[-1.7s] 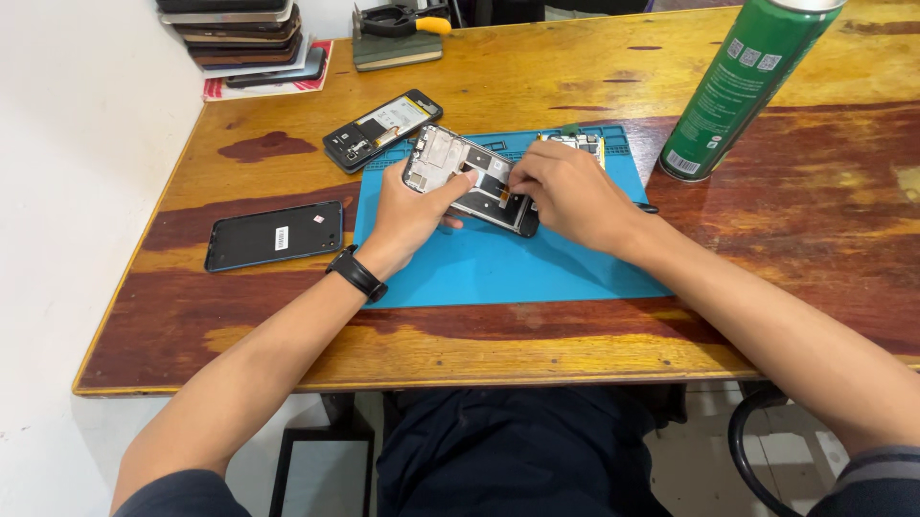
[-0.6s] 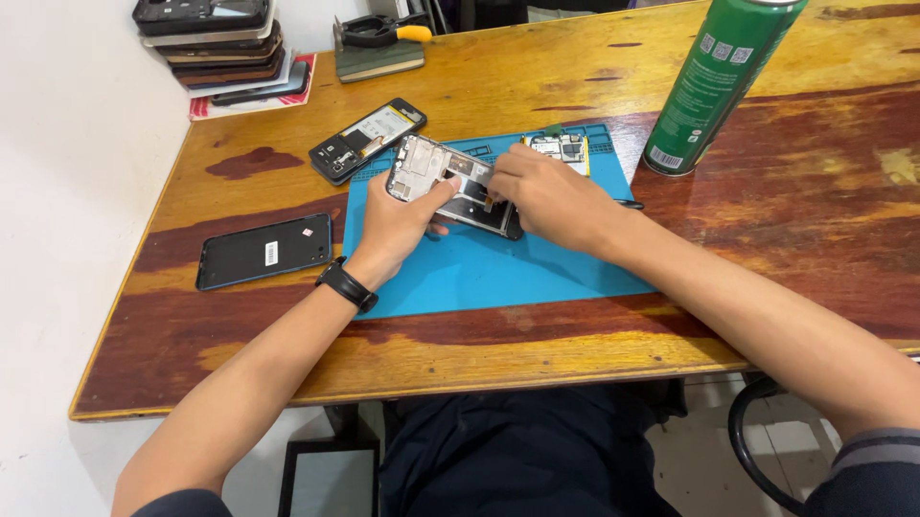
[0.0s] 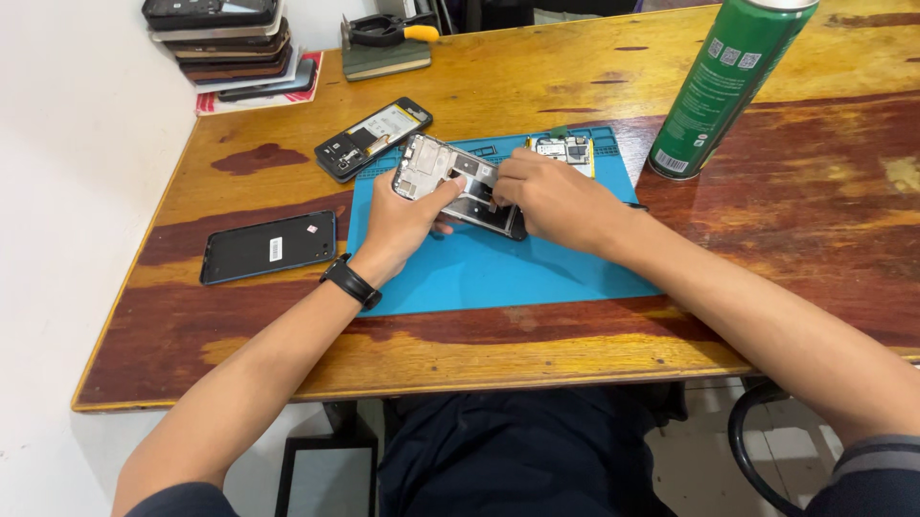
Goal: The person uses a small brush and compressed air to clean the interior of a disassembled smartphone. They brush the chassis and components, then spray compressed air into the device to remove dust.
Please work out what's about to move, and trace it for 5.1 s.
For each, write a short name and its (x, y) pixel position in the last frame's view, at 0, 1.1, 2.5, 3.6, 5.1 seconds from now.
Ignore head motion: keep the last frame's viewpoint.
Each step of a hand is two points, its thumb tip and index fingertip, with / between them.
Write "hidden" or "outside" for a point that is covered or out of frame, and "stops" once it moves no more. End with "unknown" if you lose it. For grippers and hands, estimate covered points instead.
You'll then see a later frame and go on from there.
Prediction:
disassembled smartphone chassis with silver interior: (460, 188) (463, 186) (450, 153) (462, 159) (470, 223)
left hand: (462, 180)/(458, 180) (463, 180)/(460, 178) (438, 152)/(429, 148) (452, 161)/(441, 163) (459, 186)/(466, 187)
right hand: (529, 211)/(508, 205) (532, 213)/(510, 205) (513, 182)/(509, 181) (503, 196)/(500, 183) (470, 225)/(462, 216)

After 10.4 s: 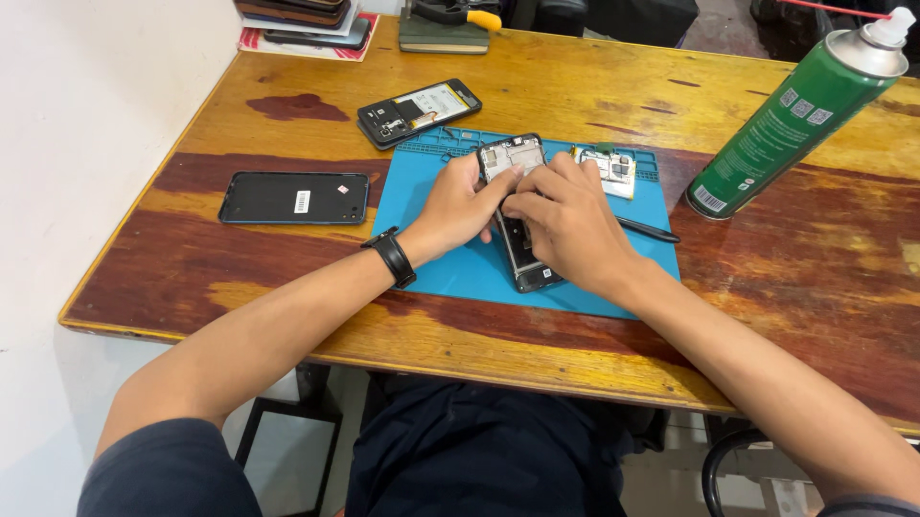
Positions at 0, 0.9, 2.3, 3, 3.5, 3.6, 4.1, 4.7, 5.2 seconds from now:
disassembled smartphone chassis with silver interior: (523, 213) (522, 215) (523, 214) (522, 212) (524, 213) (525, 212) (526, 204) (501, 121) (486, 113)
left hand: (520, 170)/(524, 180) (521, 172)/(523, 183) (522, 172)/(522, 182) (520, 171)/(523, 182) (521, 170)/(524, 183) (523, 169)/(521, 185) (518, 163)/(524, 173) (463, 99)/(469, 108) (449, 98)/(462, 96)
right hand: (527, 217)/(510, 208) (533, 221)/(513, 213) (539, 236)/(519, 223) (525, 240)/(523, 242) (523, 241)/(524, 240) (517, 237)/(525, 234) (576, 197)/(565, 188) (609, 166)/(611, 158) (604, 195)/(599, 185)

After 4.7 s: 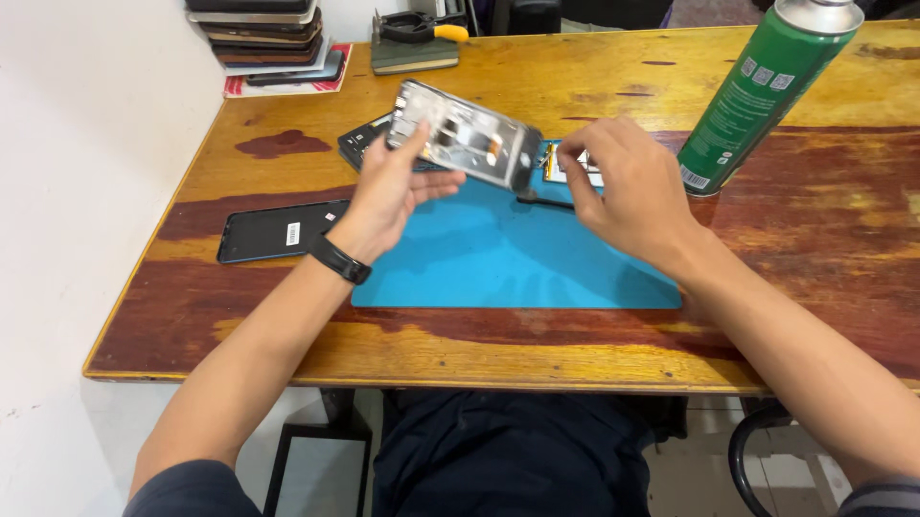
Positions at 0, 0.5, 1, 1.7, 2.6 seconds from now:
disassembled smartphone chassis with silver interior: (463, 135) (447, 129) (497, 157) (506, 203) (503, 226)
left hand: (421, 120)/(431, 126) (408, 121)/(423, 116) (469, 165)/(494, 150) (491, 207)/(491, 180) (505, 228)/(519, 201)
right hand: (568, 163)/(568, 156) (575, 191)/(569, 181) (555, 181)/(545, 167) (534, 199)/(533, 192) (525, 202)/(528, 196)

